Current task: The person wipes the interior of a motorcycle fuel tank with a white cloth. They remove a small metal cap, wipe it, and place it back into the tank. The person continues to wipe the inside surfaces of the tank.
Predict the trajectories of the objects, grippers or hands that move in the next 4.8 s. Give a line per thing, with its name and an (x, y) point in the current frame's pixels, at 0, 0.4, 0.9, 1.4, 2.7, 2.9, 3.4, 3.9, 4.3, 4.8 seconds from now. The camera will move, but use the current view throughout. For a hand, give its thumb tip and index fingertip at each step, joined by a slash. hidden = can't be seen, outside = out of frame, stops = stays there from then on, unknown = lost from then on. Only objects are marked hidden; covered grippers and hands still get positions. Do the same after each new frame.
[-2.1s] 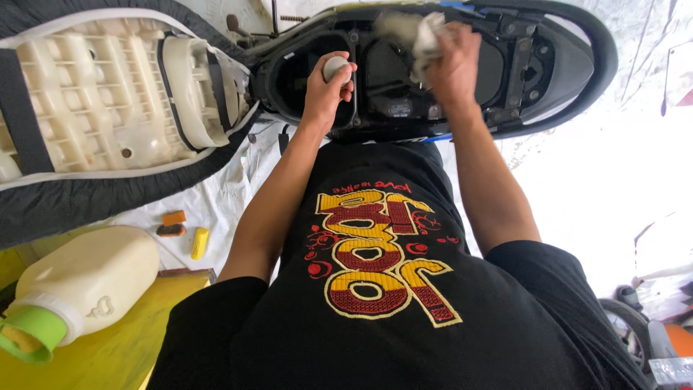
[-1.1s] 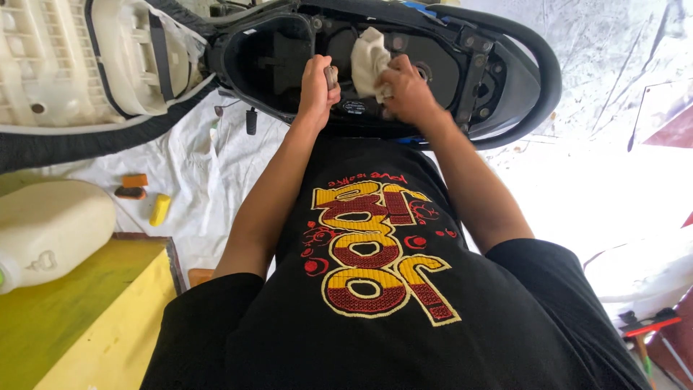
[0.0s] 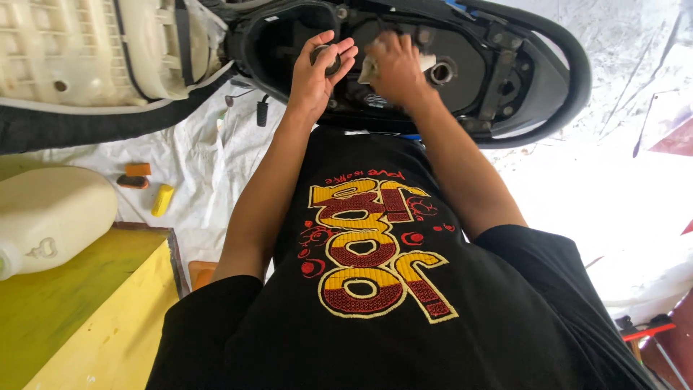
white cloth: (370, 71) (362, 43) (391, 99) (361, 90) (394, 87) (396, 96) (407, 62) (376, 75) (401, 62) (398, 73)
round metal fuel cap: (326, 60) (312, 71) (316, 61) (337, 58) (366, 66) (365, 63) (366, 51) (340, 61) (349, 70) (361, 77)
left hand: (333, 47)/(332, 34) (302, 46)/(312, 53) (324, 65)/(321, 50) (340, 55)/(341, 44) (369, 60)/(366, 50) (370, 55)/(366, 45) (349, 49)/(362, 30) (349, 65)/(336, 42) (358, 83)/(351, 51) (364, 90)/(369, 52)
right hand: (373, 73)/(366, 45) (370, 43)/(369, 26) (364, 68)/(362, 60) (375, 115)/(361, 97) (403, 103)/(394, 90) (404, 109)/(395, 91) (414, 60)/(416, 37) (381, 64)/(375, 48) (416, 58)/(416, 42) (406, 75)/(407, 56)

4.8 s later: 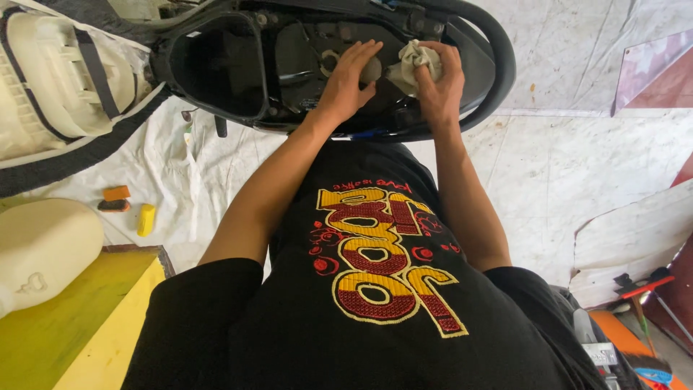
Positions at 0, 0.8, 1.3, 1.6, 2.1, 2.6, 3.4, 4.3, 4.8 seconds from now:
white cloth: (414, 65) (291, 43) (315, 67) (319, 53) (341, 30) (347, 38) (324, 32) outside outside
round metal fuel cap: (370, 70) (384, 62) (392, 56) (399, 60) (414, 56) (435, 51) (418, 43) (389, 16) (406, 14)
left hand: (374, 84)/(379, 44) (289, 26)/(276, 8) (316, 75)/(318, 57) (317, 52)/(312, 37) (350, 62)/(338, 15) (362, 67)/(338, 31) (337, 52)/(315, 31) (317, 15)/outside (337, 10)/outside
right hand: (423, 66)/(422, 47) (390, 80)/(391, 53) (379, 72)/(409, 43) (396, 76)/(408, 38) (401, 72)/(427, 37) (414, 64)/(447, 16) (404, 56)/(414, 23) (379, 17)/(412, 16) (400, 36)/outside

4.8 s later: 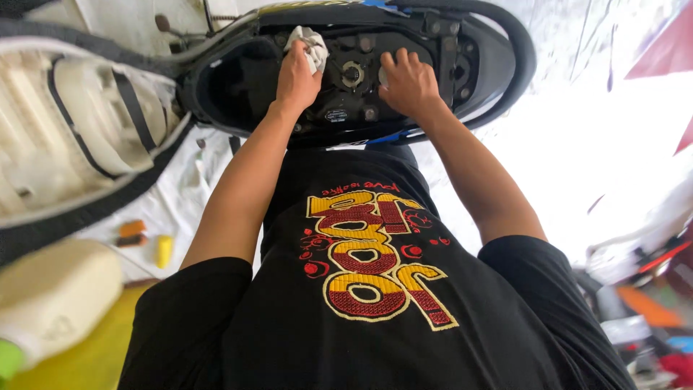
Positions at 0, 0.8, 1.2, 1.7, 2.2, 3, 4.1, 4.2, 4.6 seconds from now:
white cloth: (311, 48) (335, 70) (328, 66) (316, 86) (324, 92) (311, 85) (300, 54) (299, 51) (327, 83)
round metal fuel cap: (386, 76) (386, 64) (384, 57) (389, 65) (402, 61) stops
left hand: (319, 71)/(306, 48) (351, 84)/(322, 75) (348, 84)/(315, 67) (327, 111)/(306, 77) (313, 104)/(314, 92) (219, 93)/(231, 85) (305, 124)/(298, 112) (303, 122)/(298, 113) (306, 117)/(296, 105)
right hand: (382, 89)/(390, 55) (416, 72)/(415, 30) (401, 68)/(414, 32) (383, 78)/(402, 52) (336, 98)/(337, 81) (324, 111)/(316, 89) unknown

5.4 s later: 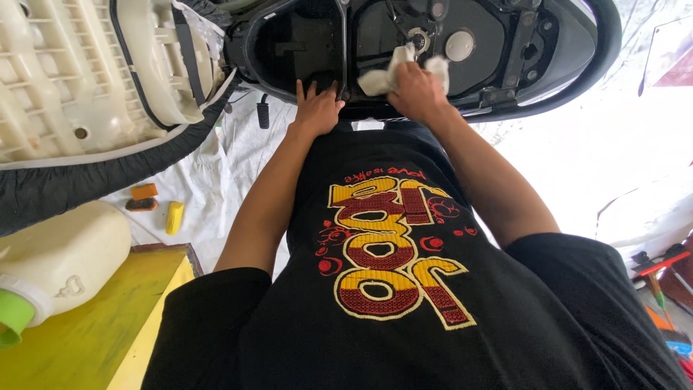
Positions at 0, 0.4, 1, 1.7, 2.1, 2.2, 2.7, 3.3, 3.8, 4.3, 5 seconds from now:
white cloth: (390, 74) (381, 68) (437, 53) outside outside outside outside outside (500, 9) outside outside
left hand: (341, 101)/(334, 80) (341, 100)/(334, 85) (340, 96)/(331, 88) (384, 23)/(337, 8) (387, 18)/outside (390, 13)/outside (396, 9)/(358, 7) (397, 6)/outside (393, 8)/(356, 1) (379, 16)/(339, 8) (357, 8)/(313, 4)
right hand: (393, 93)/(404, 73) (393, 92)/(394, 70) (431, 72)/(445, 52) (429, 33)/outside (439, 15)/outside (436, 7)/outside (501, 11)/outside (474, 5)/outside (508, 39)/(508, 19) (466, 7)/outside (463, 2)/outside

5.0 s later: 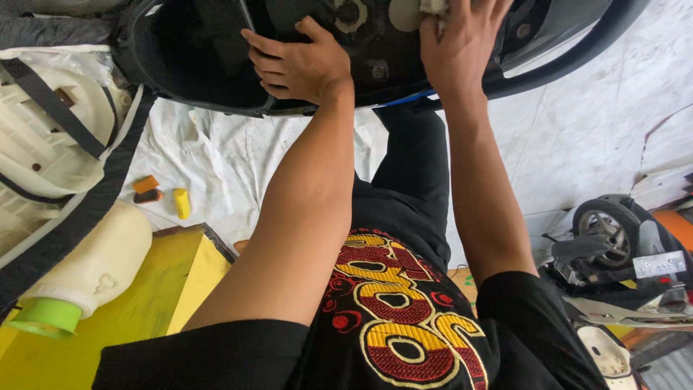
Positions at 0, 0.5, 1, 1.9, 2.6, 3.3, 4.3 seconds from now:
white cloth: (435, 9) outside outside (511, 30) (493, 28) (505, 16) outside
left hand: (298, 22)/(240, 32) (313, 11)/(256, 19) (332, 4)/(276, 10) outside/(276, 5) outside/(276, 3) outside/(276, 7) outside/(283, 6)
right hand: (437, 10)/outside (450, 16)/outside outside (519, 53)/(535, 26) (501, 59)/(523, 30) (522, 33)/(537, 8) outside

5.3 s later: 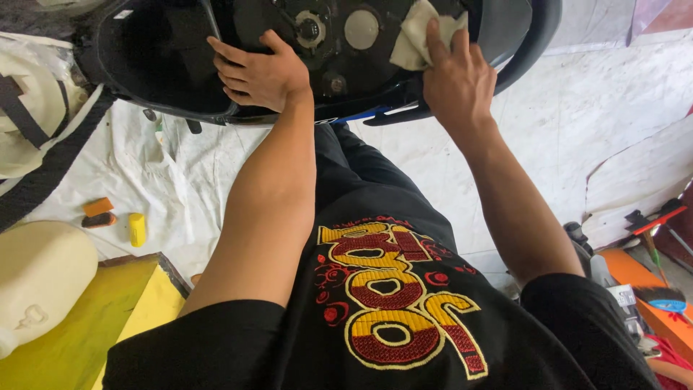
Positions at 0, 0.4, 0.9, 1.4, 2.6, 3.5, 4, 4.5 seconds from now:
white cloth: (418, 37) (411, 85) (424, 46) (424, 51) (299, 78) outside (229, 51) (290, 78)
left hand: (260, 38)/(207, 39) (261, 33)/(207, 39) (262, 32)/(210, 38) (256, 33)/(199, 37) (159, 67)/(182, 56) (151, 157)/(162, 136) (190, 165)/(192, 144) (238, 73)/(247, 57)
right hand: (440, 66)/(434, 22) (437, 83)/(433, 84) (434, 80)/(440, 40) (443, 38)/(442, 31) (295, 106)/(308, 77) (251, 19)/outside (259, 56)/(251, 51) (316, 84)/(291, 69)

